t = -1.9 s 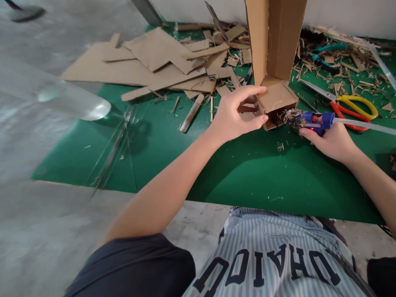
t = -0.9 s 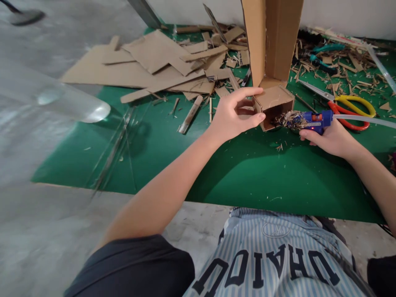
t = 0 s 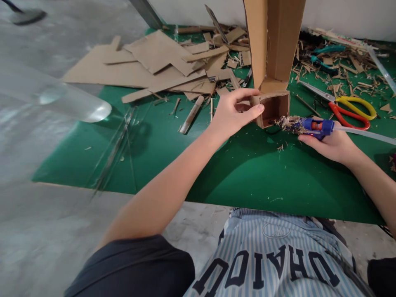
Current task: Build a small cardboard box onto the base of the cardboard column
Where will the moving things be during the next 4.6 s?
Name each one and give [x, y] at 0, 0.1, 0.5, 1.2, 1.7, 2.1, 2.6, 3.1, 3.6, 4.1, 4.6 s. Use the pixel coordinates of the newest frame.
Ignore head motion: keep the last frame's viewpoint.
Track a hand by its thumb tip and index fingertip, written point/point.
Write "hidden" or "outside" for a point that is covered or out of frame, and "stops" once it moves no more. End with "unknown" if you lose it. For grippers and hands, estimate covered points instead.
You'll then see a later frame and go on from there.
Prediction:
small cardboard box: [273, 108] [273, 108] [270, 106] [270, 101] [272, 98] stops
blue hot glue gun: [313, 127] [312, 127] [317, 124] [319, 123] [318, 124] [315, 123] [317, 120] [318, 120] [317, 120] [321, 120] [316, 122]
left hand: [265, 108]/[261, 94] [265, 110]/[261, 94] [264, 109]/[259, 92] [264, 111]/[259, 88] [267, 114]/[261, 88] [269, 116]/[261, 86] [267, 117]/[264, 88] [267, 119]/[264, 87] [267, 119]/[264, 89] [264, 117]/[262, 85] [265, 120]/[264, 88]
right hand: [297, 138]/[300, 136] [296, 138]/[301, 137] [296, 134]/[302, 132] [298, 133]/[302, 130] [298, 132]/[304, 130] [297, 131]/[302, 129] [297, 129]/[301, 130] [298, 129]/[307, 135] [298, 128]/[306, 133] [300, 129]/[304, 132] [296, 130]/[305, 134]

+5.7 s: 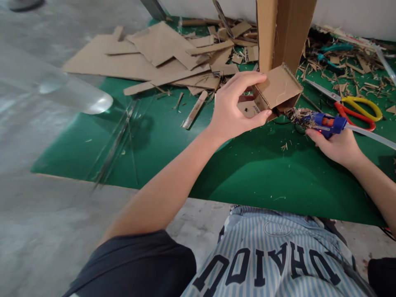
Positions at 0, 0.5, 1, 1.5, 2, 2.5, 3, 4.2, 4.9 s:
small cardboard box: [279, 91] [281, 95] [279, 92] [276, 90] [271, 98] [278, 111] [286, 109] [277, 93] [278, 94]
blue hot glue gun: [324, 123] [323, 123] [324, 123] [325, 122] [334, 120] [333, 125] [338, 116] stops
left hand: [270, 113]/[268, 81] [272, 117]/[273, 86] [271, 113]/[267, 81] [267, 108]/[263, 80] [257, 90]/[257, 87] [268, 92]/[270, 98] [293, 132]/[284, 103] [280, 102]/[263, 87] [281, 102]/[265, 88]
right hand: [303, 131]/[308, 132] [302, 132]/[310, 135] [302, 132]/[309, 133] [304, 131]/[306, 130] [309, 128]/[312, 129] [309, 130]/[312, 130] [314, 121]/[310, 120] [312, 122]/[318, 137] [311, 123]/[317, 135]

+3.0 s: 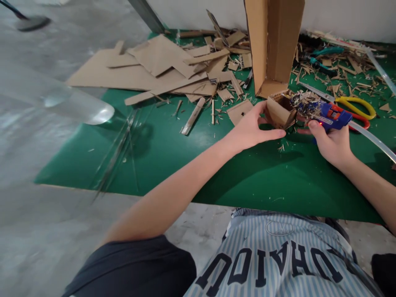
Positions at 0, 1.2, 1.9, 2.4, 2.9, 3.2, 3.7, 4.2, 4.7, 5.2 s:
small cardboard box: [280, 111] [270, 96] [272, 96] [271, 97] [272, 97] [272, 97] [274, 99] [274, 100] [274, 103] [275, 105]
left hand: [288, 132]/[279, 105] [273, 104]/[258, 90] [274, 104]/[259, 91] [274, 103]/[259, 92] [272, 101]/[260, 94] [272, 101]/[260, 94] [274, 102]/[261, 95] [274, 100]/[262, 94] [272, 99]/[265, 96] [271, 100]/[267, 104]
right hand: [307, 120]/[304, 120] [306, 122]/[313, 136] [305, 123]/[312, 134] [305, 123]/[310, 131] [304, 124]/[308, 129] [305, 124]/[309, 129] [306, 124]/[311, 130] [309, 122]/[311, 133] [310, 122]/[313, 135] [311, 121]/[315, 136]

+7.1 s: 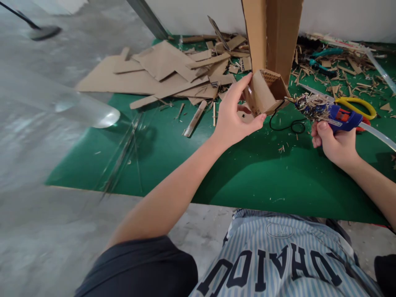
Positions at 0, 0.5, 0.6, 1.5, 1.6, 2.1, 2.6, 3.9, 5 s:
small cardboard box: [267, 92] [266, 89] [266, 89] [266, 89] [266, 89] [266, 87] [265, 85] [274, 110] [272, 108]
left hand: [265, 116]/[256, 77] [266, 119]/[251, 69] [266, 119]/[251, 69] [265, 120]/[251, 70] [265, 120]/[250, 70] [268, 119]/[255, 72] [266, 117]/[256, 72] [266, 110]/[266, 100] [265, 110]/[263, 96]

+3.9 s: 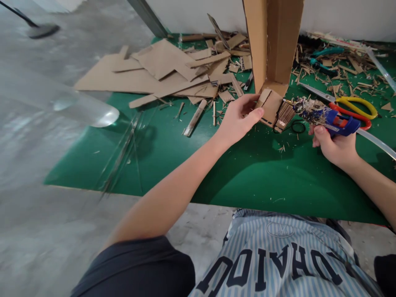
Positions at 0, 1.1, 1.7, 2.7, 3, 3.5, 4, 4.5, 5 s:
blue hot glue gun: [336, 121] [335, 119] [334, 119] [334, 119] [334, 119] [333, 119] [330, 120] [328, 122] [327, 124]
left hand: [267, 109]/[266, 100] [266, 109]/[263, 96] [264, 109]/[261, 94] stops
right hand: [312, 126]/[316, 134] [312, 125]/[318, 134] [311, 125]/[318, 137] [312, 125]/[319, 141] [311, 126]/[318, 140] [310, 127]/[318, 140] [307, 127]/[314, 138] [302, 132]/[316, 141] [303, 132]/[313, 140]

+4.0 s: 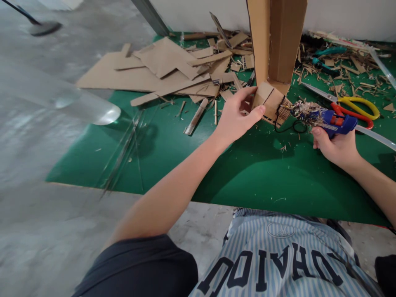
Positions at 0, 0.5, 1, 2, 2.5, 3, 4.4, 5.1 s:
right hand: [310, 127]/[316, 138] [304, 132]/[317, 141] [304, 131]/[315, 140] [310, 127]/[319, 136] [307, 129]/[319, 139] [304, 132]/[315, 139] stops

